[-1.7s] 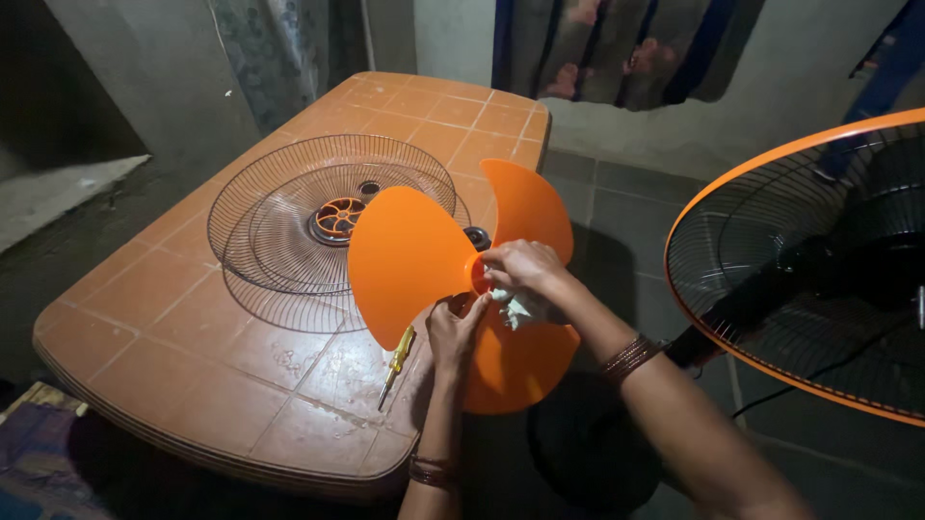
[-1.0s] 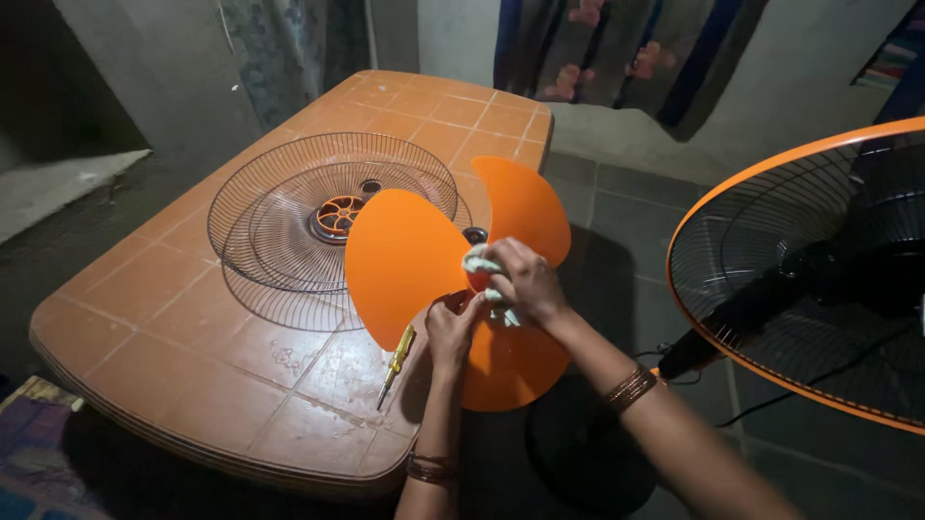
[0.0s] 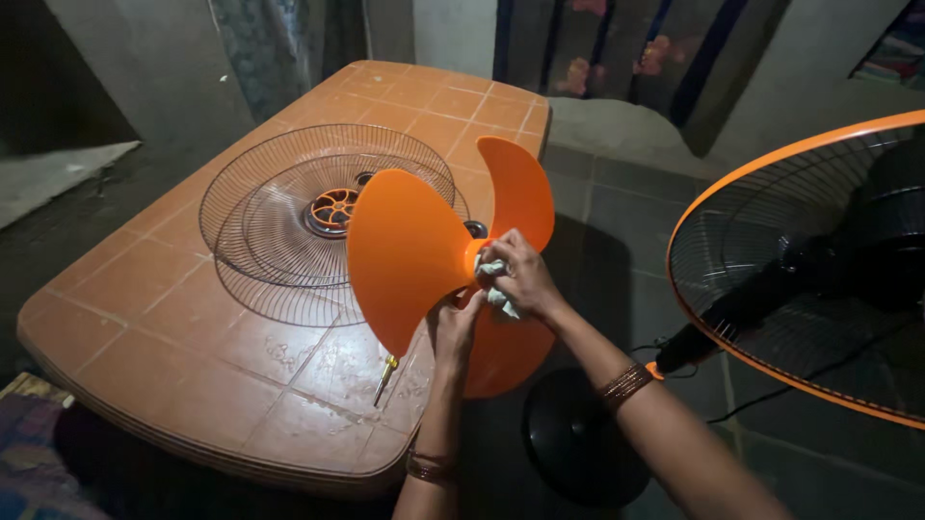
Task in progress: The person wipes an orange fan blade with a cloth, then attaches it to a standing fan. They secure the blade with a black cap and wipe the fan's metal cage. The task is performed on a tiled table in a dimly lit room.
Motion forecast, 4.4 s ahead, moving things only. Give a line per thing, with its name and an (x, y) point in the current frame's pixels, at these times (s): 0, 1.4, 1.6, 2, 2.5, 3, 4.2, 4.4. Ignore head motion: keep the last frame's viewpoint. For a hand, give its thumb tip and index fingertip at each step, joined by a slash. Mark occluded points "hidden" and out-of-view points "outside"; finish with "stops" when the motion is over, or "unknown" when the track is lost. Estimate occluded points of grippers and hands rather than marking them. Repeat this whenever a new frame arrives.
pale green cloth: (494, 283) (478, 257) (498, 267) (525, 274) (500, 227) (503, 254) (526, 281) (528, 277)
left hand: (484, 292)/(472, 280) (437, 280)/(461, 261) (433, 275)/(469, 271) (436, 279)/(478, 279) (466, 281)/(467, 291) (455, 282)/(467, 301) (446, 276)/(475, 272) (448, 277)/(474, 271)
right hand: (495, 275)/(489, 261) (462, 291)/(464, 265) (481, 305)/(476, 290) (533, 283)/(528, 268) (502, 247)/(497, 223) (508, 283)/(498, 260) (523, 297)/(511, 273) (525, 296)/(516, 270)

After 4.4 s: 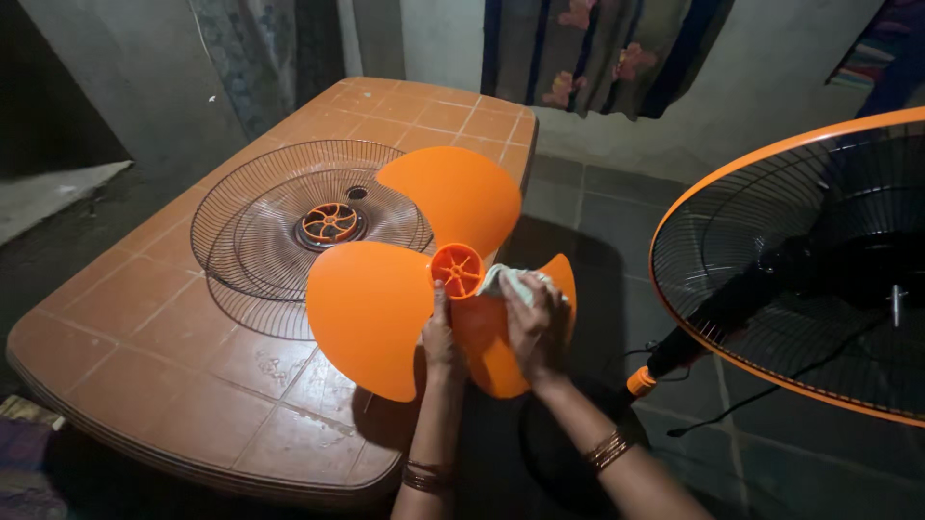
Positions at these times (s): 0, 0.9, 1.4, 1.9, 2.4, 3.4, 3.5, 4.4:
orange three-blade fan propeller: (457, 270) (440, 265) (454, 269) (450, 269) (440, 272) (474, 259) (481, 258) (480, 279)
pale green cloth: (513, 283) (538, 258) (501, 300) (502, 282) (498, 326) (526, 303) (529, 310) (570, 261)
left hand: (436, 286)/(461, 279) (418, 284)/(449, 273) (432, 286)/(455, 276) (429, 287)/(456, 274) (421, 283)/(450, 280) (463, 285)/(444, 284) (478, 291)/(443, 282) (501, 304)/(445, 260)
right hand: (511, 302)/(501, 277) (546, 279)/(539, 253) (508, 321)/(495, 296) (502, 300)/(492, 272) (468, 353)/(465, 329) (506, 302)/(517, 290) (506, 304)/(519, 292) (573, 269)/(577, 254)

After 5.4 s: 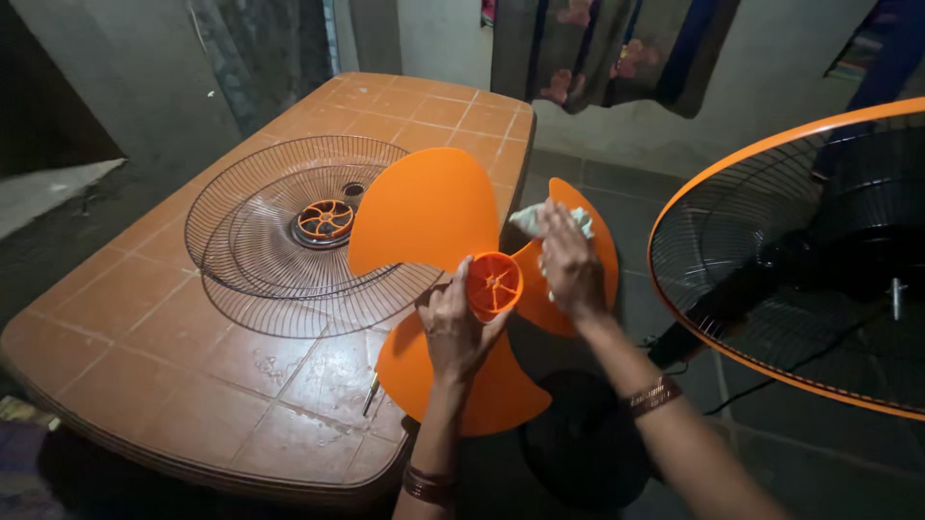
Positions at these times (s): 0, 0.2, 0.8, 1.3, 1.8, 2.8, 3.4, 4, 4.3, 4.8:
orange three-blade fan propeller: (491, 282) (497, 285) (486, 282) (490, 288) (495, 295) (518, 278) (530, 265) (507, 277) (513, 283) (514, 289)
pale green cloth: (551, 224) (576, 202) (571, 250) (608, 290) (587, 248) (572, 310) (571, 318) (577, 264) (558, 244) (573, 222)
left hand: (511, 310)/(465, 259) (512, 315)/(471, 257) (509, 308)/(458, 262) (508, 317)/(465, 260) (510, 327)/(475, 259) (502, 294)/(483, 298) (540, 312)/(504, 325) (497, 292)/(490, 318) (493, 294)/(495, 311) (491, 296)/(489, 302)
right hand: (554, 237)/(545, 210) (576, 209)/(574, 185) (563, 264)/(556, 231) (619, 257)/(610, 275) (579, 255)/(584, 225) (557, 281)/(554, 267) (565, 274)/(565, 269) (595, 234)/(608, 212) (545, 241)/(550, 217) (565, 197)/(564, 165)

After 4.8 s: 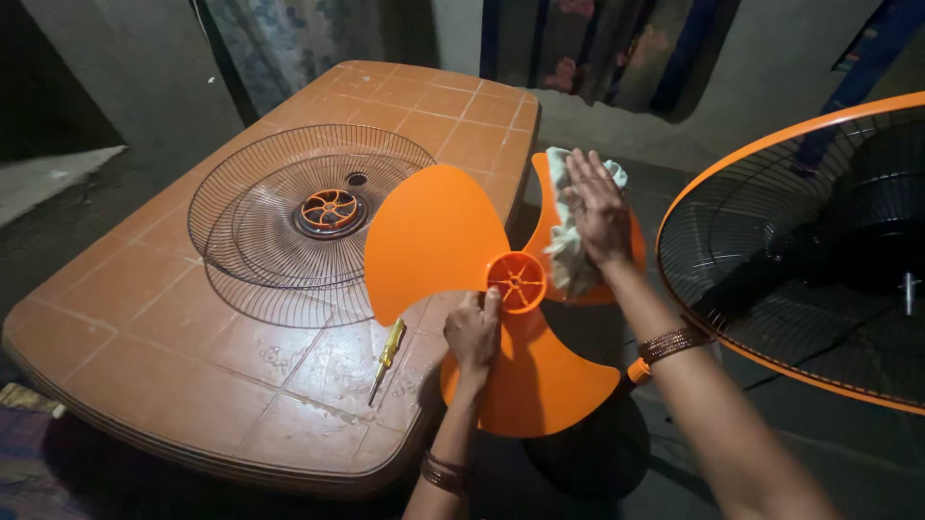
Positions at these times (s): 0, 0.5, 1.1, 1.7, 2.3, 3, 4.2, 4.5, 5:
orange three-blade fan propeller: (515, 282) (511, 282) (507, 284) (487, 278) (508, 284) (483, 271) (427, 255) (442, 257) (466, 260)
pale green cloth: (575, 215) (584, 242) (547, 223) (576, 256) (580, 225) (577, 235) hidden hidden hidden
left hand: (491, 289)/(488, 295) (488, 287)/(484, 296) (484, 290)/(481, 295) (462, 283)/(463, 296) (486, 288)/(479, 293) (459, 279)/(459, 288) (405, 268)/(421, 289) (421, 266)/(439, 277) (441, 271)/(457, 276)
right hand: (568, 190)/(568, 157) (579, 222)/(572, 188) (533, 235)/(523, 200) (587, 223)/(595, 188) (577, 209)/(580, 173) (608, 191)/(612, 164) (496, 305)/(495, 296) (496, 330)/(496, 318) (522, 327)/(518, 297)

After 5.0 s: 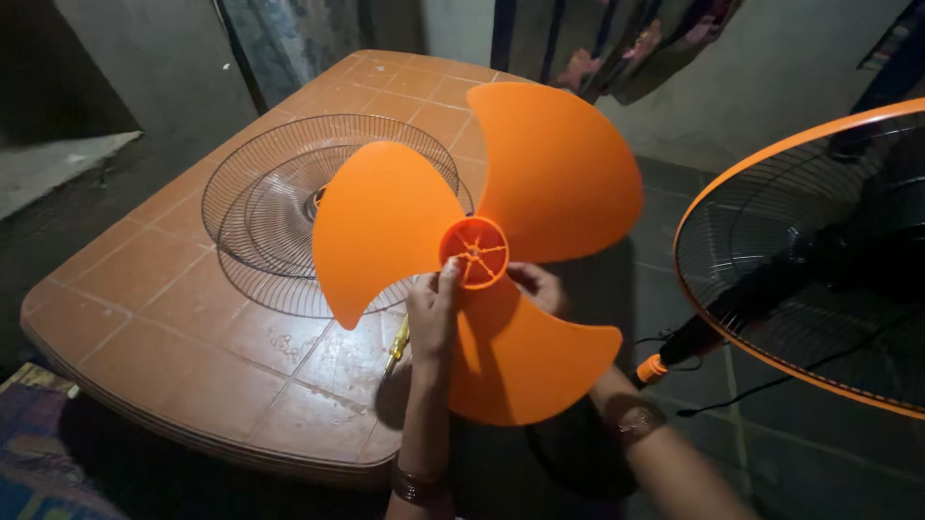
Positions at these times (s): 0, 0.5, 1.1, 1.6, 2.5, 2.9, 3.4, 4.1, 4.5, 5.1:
orange three-blade fan propeller: (474, 253) (561, 298) (624, 334) (671, 376) (738, 432) (785, 424) (822, 421) (849, 412) (870, 409) (923, 421)
black standing fan with orange rim: (863, 260) (863, 260) (863, 260) (863, 260) (863, 260) (863, 260) (863, 260) (863, 260) (877, 289) (874, 293)
left hand: (450, 263)/(465, 269) (538, 293)/(537, 309) (597, 327)/(591, 351) (653, 361)/(633, 392) (712, 422)/(690, 439) (731, 423)/(724, 415) (778, 333)/(781, 308) (828, 200)/(829, 114) (826, 222)/(850, 198) (833, 285)/(856, 268)
right hand: (530, 322)/(526, 291) (614, 357)/(593, 338) (688, 339)/(670, 311) (727, 392)/(712, 360) (800, 459)/(793, 429) (809, 465)/(807, 435) (811, 454)/(811, 426) (814, 454)/(820, 427) (815, 428)/(824, 402) (819, 430)/(831, 403)

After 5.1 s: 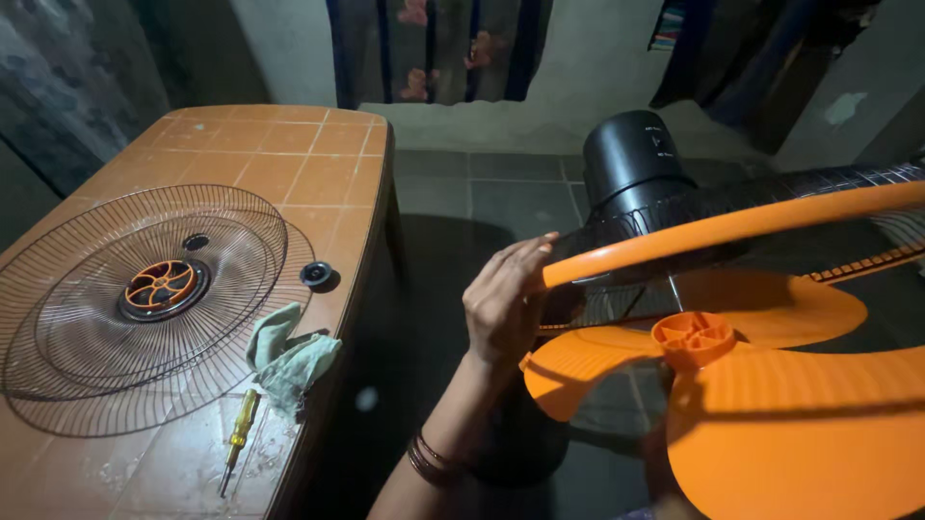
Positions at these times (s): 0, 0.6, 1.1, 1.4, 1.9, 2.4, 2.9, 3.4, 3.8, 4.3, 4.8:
orange three-blade fan propeller: (694, 341) (692, 336) (685, 323) (683, 316) (682, 285) (667, 269) (666, 263) (668, 265) (663, 267) (662, 255) (668, 273)
black standing fan with orange rim: (652, 240) (642, 254) (638, 255) (637, 251) (640, 235) (638, 229) (636, 224) (642, 226) (641, 227) (629, 217) (637, 227)
left hand: (541, 262)/(545, 245) (546, 295)/(546, 279) (554, 303)/(551, 289) (556, 298)/(551, 282) (565, 270)/(559, 254) (560, 271)/(551, 254) (533, 246)/(531, 229) (607, 251)/(575, 183) (594, 197)/(611, 168) (588, 209)/(582, 169) (631, 225)/(598, 180)
right hand: (624, 374)/(637, 345) (627, 374)/(647, 346) (657, 372)/(684, 345) (648, 345)/(700, 323) (659, 326)/(705, 304) (644, 286)/(699, 273) (631, 297)/(674, 275) (634, 299)/(677, 275) (648, 292)/(663, 276) (623, 293)/(664, 269) (622, 291)/(685, 271)

